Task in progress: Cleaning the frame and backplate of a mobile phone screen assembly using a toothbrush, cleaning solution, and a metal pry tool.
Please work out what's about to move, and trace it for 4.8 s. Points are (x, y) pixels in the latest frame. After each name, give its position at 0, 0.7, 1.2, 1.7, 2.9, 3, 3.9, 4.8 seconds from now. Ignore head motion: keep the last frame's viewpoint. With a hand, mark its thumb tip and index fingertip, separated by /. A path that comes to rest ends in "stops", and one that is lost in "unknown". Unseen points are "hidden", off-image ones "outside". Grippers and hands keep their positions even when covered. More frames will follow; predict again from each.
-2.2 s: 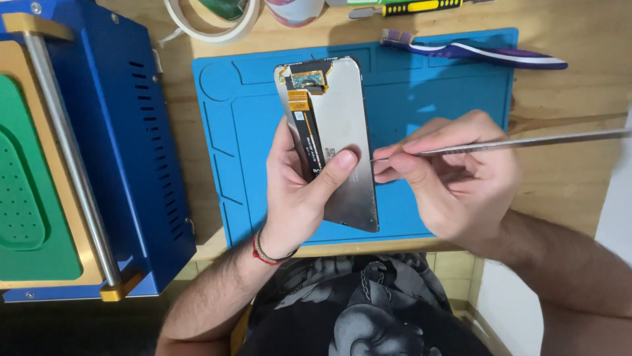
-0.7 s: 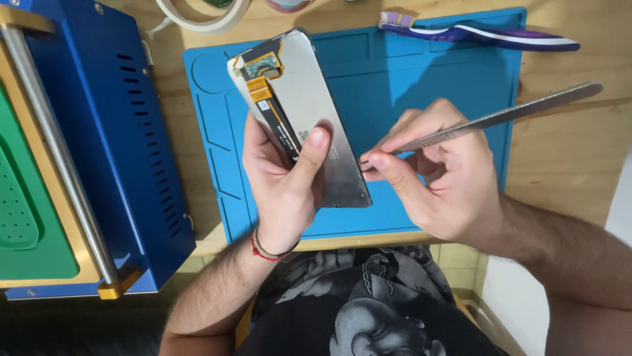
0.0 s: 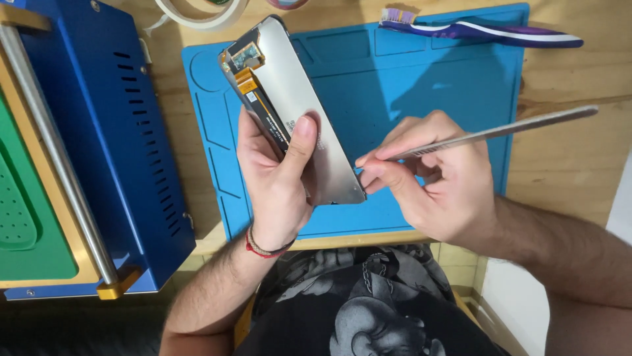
phone screen assembly: (295, 117) (281, 113) (288, 114) (301, 121) (291, 117) (281, 115) (274, 116) (316, 132)
metal scalpel: (477, 136) (457, 135) (463, 138) (480, 132) (461, 131) (456, 134) (444, 113) hidden
left hand: (307, 120)/(284, 101) (299, 120)/(268, 97) (307, 121)/(279, 102) (322, 130)/(289, 102) (311, 124)/(278, 95) (298, 120)/(268, 99) (282, 116)/(262, 95) (347, 152)/(303, 106)
right hand: (369, 162)/(380, 156) (364, 174)/(371, 166) (369, 167)/(383, 155) (375, 158)/(382, 149) (370, 159)/(379, 154) (365, 166)/(376, 159) (391, 148)/(402, 138) (403, 100)/(425, 100)

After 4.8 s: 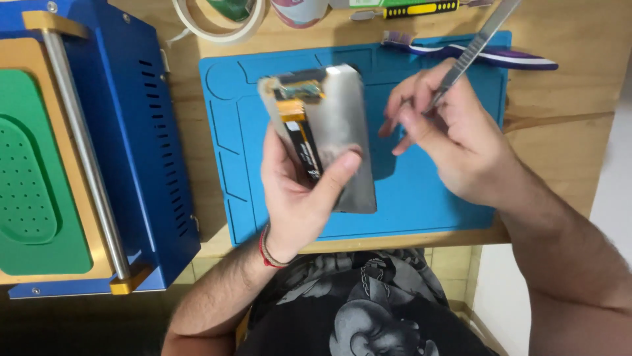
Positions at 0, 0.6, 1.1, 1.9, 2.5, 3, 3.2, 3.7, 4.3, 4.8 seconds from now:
phone screen assembly: (326, 138) (335, 150) (290, 128) (342, 155) (357, 163) (362, 168) (343, 154) (314, 140) (319, 143) (350, 163)
metal scalpel: (472, 51) (256, 70) (278, 58) stops
purple and white toothbrush: (474, 53) (474, 53) (464, 56) (445, 150) (473, 128) (557, 59) (478, 106) (428, 173) (439, 161) (470, 112)
left hand: (354, 156)/(313, 115) (357, 165)/(326, 126) (306, 132)/(273, 102) (357, 168)/(332, 118) (374, 180)/(352, 126) (378, 182)/(360, 128) (360, 166)/(336, 116) (328, 144)/(304, 114) (334, 151)/(307, 116) (369, 180)/(345, 128)
right hand: (404, 112)/(424, 112) (333, 75)/(334, 60) (425, 55)/(437, 44) (406, 159)/(417, 154) (425, 136)/(446, 143) (513, 44)/(516, 58) (453, 109)/(451, 104) (378, 240)/(382, 231) (386, 215)/(407, 203) (403, 131)/(443, 131)

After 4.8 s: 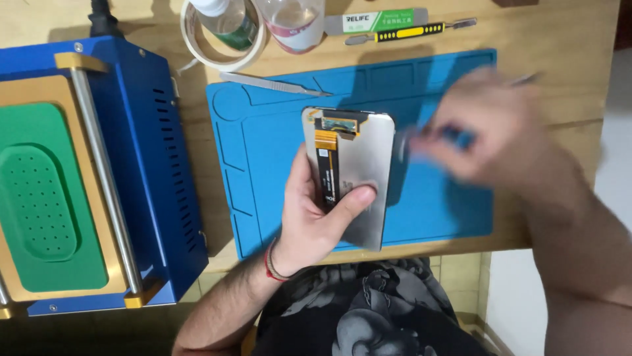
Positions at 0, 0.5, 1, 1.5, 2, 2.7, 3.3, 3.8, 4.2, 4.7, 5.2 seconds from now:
phone screen assembly: (351, 175) (377, 186) (390, 189) (416, 170) (375, 199) (379, 200) (394, 227) (383, 204) (376, 199) (365, 213) (380, 206)
purple and white toothbrush: (459, 124) (464, 163) (574, 66) (528, 118) (494, 148) (494, 109) (474, 160) (490, 156) (515, 102) (496, 138) (502, 189)
left hand: (368, 190)/(344, 143) (388, 207)/(368, 171) (397, 210)/(367, 186) (330, 165)/(332, 178) (388, 203)/(381, 203) (391, 202)/(372, 218) (404, 227)/(370, 236) (393, 205)/(361, 222) (386, 199)/(371, 214) (377, 212)/(379, 208) (389, 208)/(395, 180)
right hand: (399, 144)/(436, 143) (444, 236)/(439, 187) (532, 61)/(517, 75) (443, 143)/(474, 155) (479, 197)/(452, 139) (441, 118)/(457, 121) (430, 203)/(445, 191) (441, 185)/(447, 171) (423, 111)/(460, 111) (432, 171)/(449, 140) (460, 165)/(426, 178)

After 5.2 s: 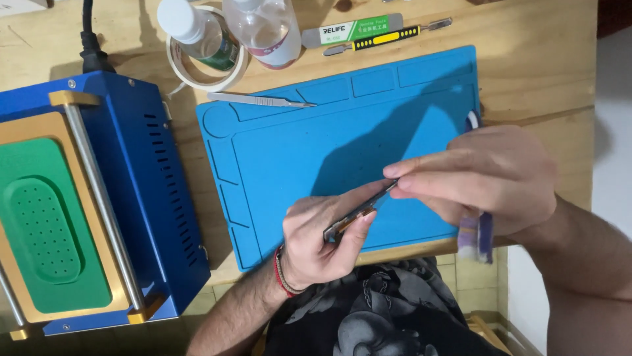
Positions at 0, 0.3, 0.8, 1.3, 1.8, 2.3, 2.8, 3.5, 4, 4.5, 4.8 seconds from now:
phone screen assembly: (360, 212) (364, 213) (352, 207) (347, 216) (338, 217) (338, 217) (326, 204) (313, 182) (396, 177) (338, 195) (307, 184)
purple and white toothbrush: (475, 188) (474, 193) (476, 180) (429, 152) (430, 116) (419, 166) (462, 115) (472, 168) (538, 77) (469, 149) (409, 214)
left hand: (371, 212)/(375, 184) (370, 216)/(377, 189) (365, 211)/(363, 205) (360, 213)/(355, 196) (348, 209)/(347, 186) (346, 208)/(348, 182) (329, 194)/(325, 155) (308, 167)/(297, 125) (232, 190)/(364, 151) (357, 206)/(348, 157) (331, 179)/(304, 153)
right hand: (434, 166)/(401, 181) (427, 189)/(400, 187) (411, 212)/(422, 153) (399, 147)/(396, 154) (412, 153)/(401, 131) (376, 230)/(396, 206) (390, 172)/(400, 166) (478, 225)/(423, 155) (443, 108)/(441, 98) (491, 187)/(451, 162) (389, 278)/(400, 247)

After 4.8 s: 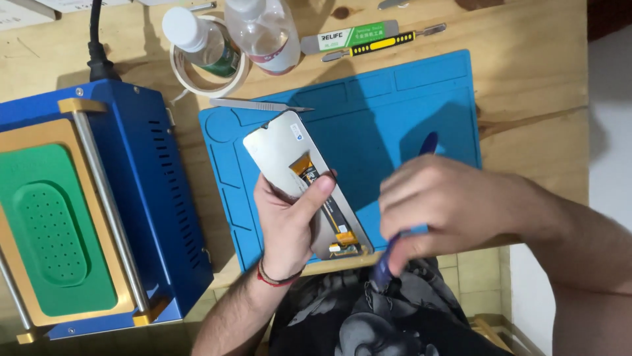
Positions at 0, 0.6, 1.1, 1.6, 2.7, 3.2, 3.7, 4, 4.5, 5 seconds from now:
phone screen assembly: (307, 186) (341, 217) (353, 226) (358, 217) (359, 238) (347, 235) (331, 203) (348, 186) (396, 204) (375, 178)
purple and white toothbrush: (407, 213) (450, 164) (434, 147) (430, 147) (475, 95) (466, 105) (429, 76) (429, 94) stops
left hand: (330, 180)/(304, 156) (364, 241)/(340, 179) (362, 210)/(361, 214) (368, 196)/(370, 185) (368, 222)/(369, 227) (352, 205)/(356, 189) (292, 159)/(318, 145) (352, 205)/(322, 156) (247, 178)/(236, 154) (388, 218)/(375, 197)
right hand: (389, 276)/(399, 245) (421, 194)/(415, 172) (414, 202)/(412, 174) (393, 172)/(378, 154) (431, 97)/(419, 123) (431, 129)/(421, 142) (405, 82)/(386, 76) (363, 210)/(372, 192) (401, 209)/(431, 195) (380, 182)/(370, 147)

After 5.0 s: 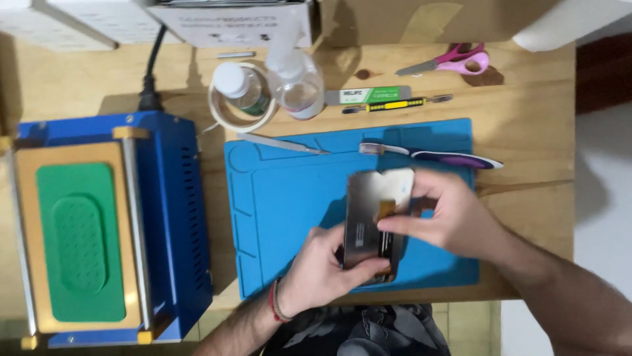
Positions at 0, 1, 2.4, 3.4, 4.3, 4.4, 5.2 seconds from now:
phone screen assembly: (376, 223) (388, 245) (385, 256) (368, 197) (381, 224) (378, 228) (356, 257)
left hand: (385, 263)/(375, 241) (385, 266)/(361, 270) (374, 247)/(372, 252) (354, 238)/(369, 225) (339, 249)/(329, 277) (339, 251)/(329, 277) (363, 237)/(343, 253)
right hand: (381, 228)/(374, 195) (366, 234)/(391, 211) (371, 227)/(386, 201) (400, 175)/(404, 173) (418, 222)/(430, 210) (416, 225)/(428, 215) (390, 224)/(388, 210)

